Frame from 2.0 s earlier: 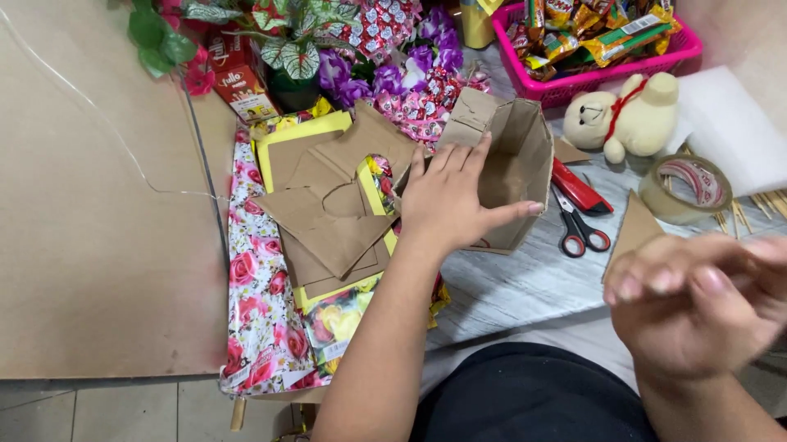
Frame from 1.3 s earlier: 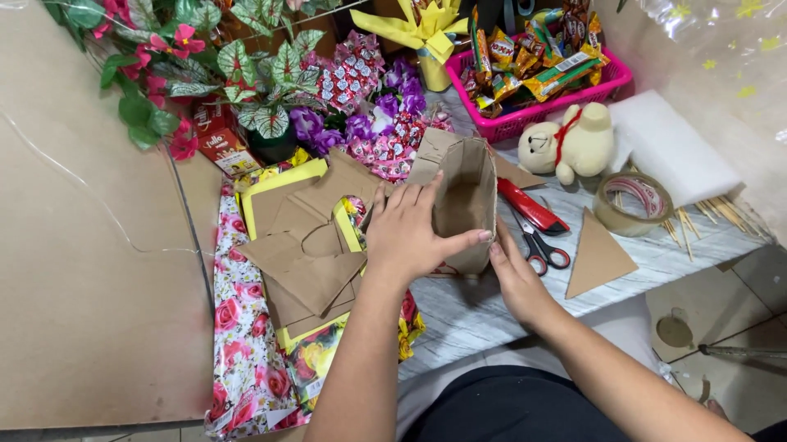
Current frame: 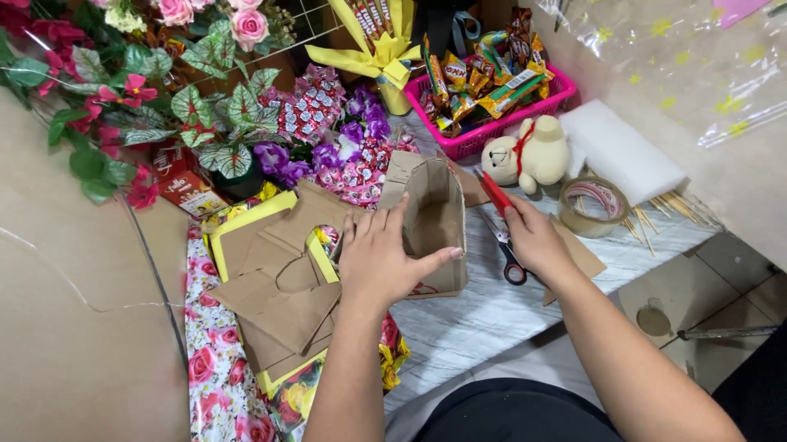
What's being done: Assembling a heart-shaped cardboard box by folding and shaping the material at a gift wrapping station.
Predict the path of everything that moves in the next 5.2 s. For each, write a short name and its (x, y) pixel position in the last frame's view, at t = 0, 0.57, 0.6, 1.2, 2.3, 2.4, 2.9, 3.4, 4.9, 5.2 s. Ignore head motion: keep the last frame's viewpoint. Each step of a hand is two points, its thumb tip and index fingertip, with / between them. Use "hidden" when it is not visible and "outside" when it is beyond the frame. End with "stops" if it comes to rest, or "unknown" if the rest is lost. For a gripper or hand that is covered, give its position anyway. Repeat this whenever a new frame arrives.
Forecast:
red utility knife: (499, 200) (520, 191) (520, 191) (522, 193) (516, 189) (516, 189) (513, 188) (511, 188) (514, 199) (514, 195)
right hand: (501, 212)/(497, 197) (536, 202)/(520, 181) (532, 204)/(520, 180) (533, 198)/(522, 182) (521, 202)/(518, 182) (522, 203)/(518, 182) (521, 204)/(516, 185) (521, 204)/(516, 187) (532, 202)/(520, 206) (531, 200)/(520, 203)

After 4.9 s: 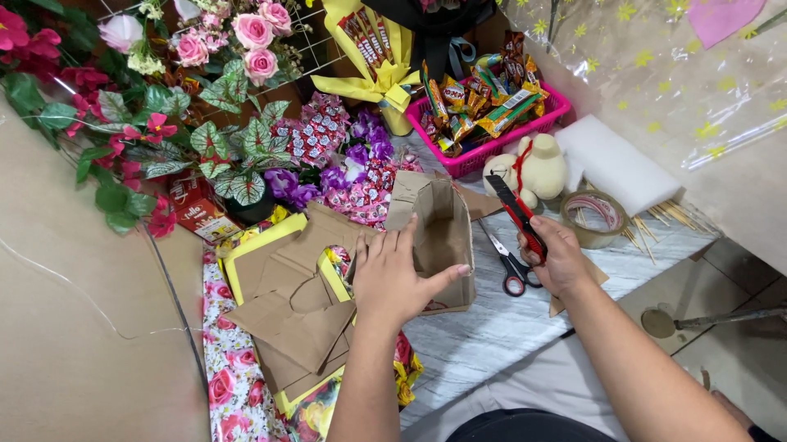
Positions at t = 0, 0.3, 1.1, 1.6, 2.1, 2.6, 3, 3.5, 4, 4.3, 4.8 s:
red utility knife: (516, 215) (518, 210) (522, 212) (528, 208) (532, 201) (538, 201) (539, 202) (538, 204) (539, 203) (533, 209) (522, 212)
right hand: (534, 217)/(523, 221) (533, 216)/(523, 218) (532, 217)/(524, 224) (535, 214)/(531, 230) (535, 210)/(536, 227) (539, 210)/(539, 223) (537, 214)/(536, 219) (536, 217)/(531, 213) (548, 214)/(535, 209) (533, 220)/(527, 202) (527, 222)/(521, 199)

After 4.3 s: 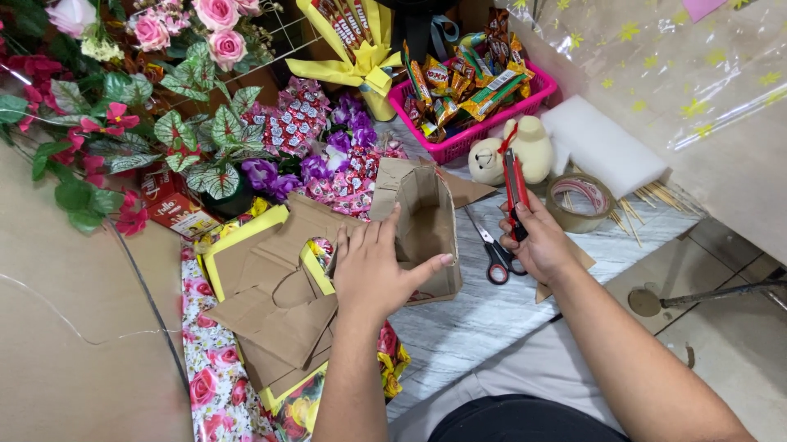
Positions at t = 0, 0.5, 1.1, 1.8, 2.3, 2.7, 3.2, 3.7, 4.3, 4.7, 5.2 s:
heart-shaped cardboard box: (409, 236) (411, 237) (416, 233) (410, 235) (404, 237) (407, 236) (405, 236) (406, 241) (428, 232) (441, 228) (434, 234)
red utility knife: (515, 194) (504, 198) (500, 200) (499, 198) (485, 219) (512, 240) stops
left hand: (450, 259)/(396, 210) (450, 259)/(396, 210) (454, 258)/(398, 209) (451, 257)/(396, 209) (443, 258)/(391, 209) (442, 261)/(392, 211) (442, 267)/(389, 210) (447, 284)/(384, 222) (429, 266)/(385, 227) (389, 275)/(349, 265) (390, 279)/(362, 261)
right hand: (519, 204)/(513, 186) (513, 206)/(506, 184) (509, 211)/(499, 185) (498, 218)/(499, 184) (492, 236)/(484, 209) (450, 227)/(453, 224) (430, 210)/(449, 201) (436, 222)/(440, 204) (472, 235)/(459, 195) (494, 250)/(468, 212) (481, 249)/(462, 210)

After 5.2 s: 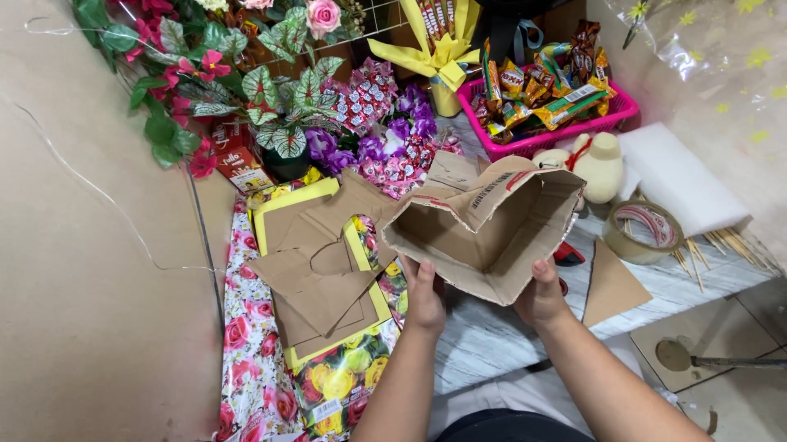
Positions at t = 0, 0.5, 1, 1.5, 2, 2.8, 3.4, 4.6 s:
heart-shaped cardboard box: (484, 233) (497, 226) (488, 229) (487, 226) (484, 224) (487, 226) (488, 226) (464, 218)
left hand: (429, 269)/(402, 247) (490, 284)/(428, 230) (482, 282)/(430, 237) (496, 292)/(431, 235) (495, 294)/(430, 232) (488, 301)/(449, 238) (492, 292)/(418, 233) (476, 292)/(428, 240)
right hand: (537, 256)/(521, 214) (546, 256)/(521, 218) (524, 257)/(534, 215) (522, 254)/(542, 211) (523, 262)/(530, 218) (602, 212)/(593, 161) (571, 208)/(579, 162) (558, 223)/(530, 189)

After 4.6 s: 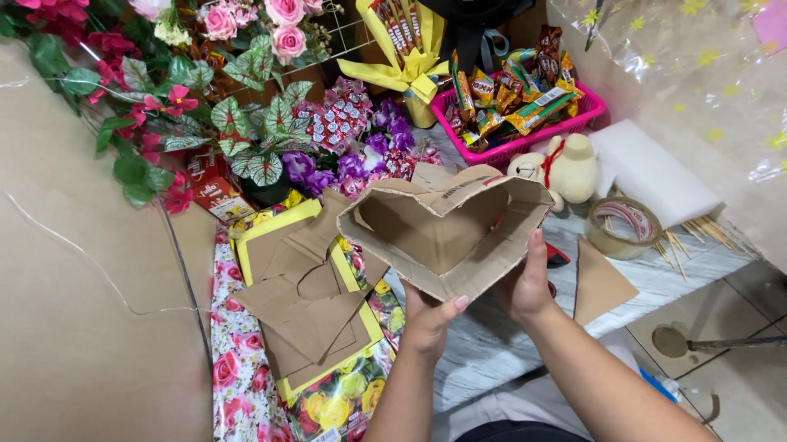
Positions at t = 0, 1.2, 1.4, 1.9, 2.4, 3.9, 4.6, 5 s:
left hand: (465, 307)/(413, 258) (480, 303)/(401, 247) (479, 300)/(398, 248) (481, 302)/(399, 247) (484, 304)/(397, 252) (471, 301)/(419, 255) (464, 292)/(411, 250) (463, 296)/(408, 255)
right hand: (537, 232)/(507, 199) (527, 238)/(508, 209) (529, 240)/(528, 201) (529, 238)/(534, 198) (529, 237)/(515, 203) (468, 289)/(463, 251) (466, 289)/(468, 249) (460, 299)/(465, 253)

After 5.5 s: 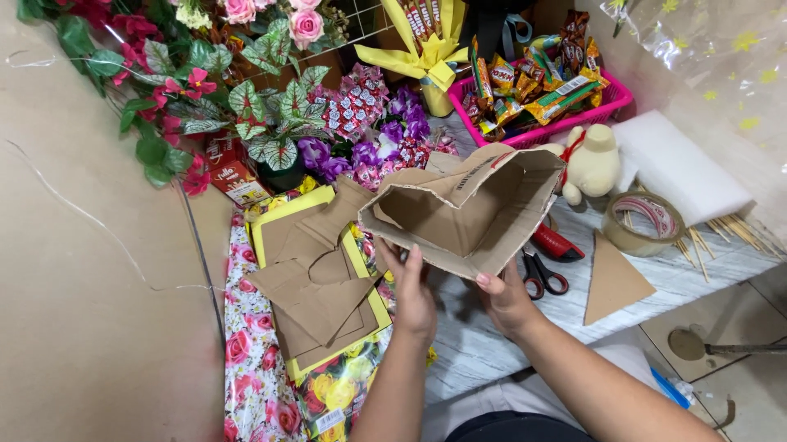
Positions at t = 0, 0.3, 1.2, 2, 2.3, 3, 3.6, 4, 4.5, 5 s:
heart-shaped cardboard box: (465, 212) (461, 211) (443, 225) (444, 222) (442, 219) (440, 220) (448, 219) (445, 222) (461, 212) (468, 211)
left hand: (414, 240)/(378, 231) (386, 218)/(344, 201) (368, 234)/(353, 201) (359, 233)/(351, 199) (362, 221)/(353, 197) (353, 215)/(355, 206) (345, 229)/(358, 194) (332, 239)/(346, 197) (374, 233)/(360, 196) (384, 247)/(371, 194)
right hand: (474, 274)/(484, 226) (474, 274)/(485, 230) (462, 287)/(486, 230) (456, 281)/(487, 221) (454, 284)/(486, 222) (449, 286)/(483, 219) (464, 280)/(486, 226) (464, 288)/(479, 234) (489, 266)/(502, 215) (521, 260)/(527, 210)

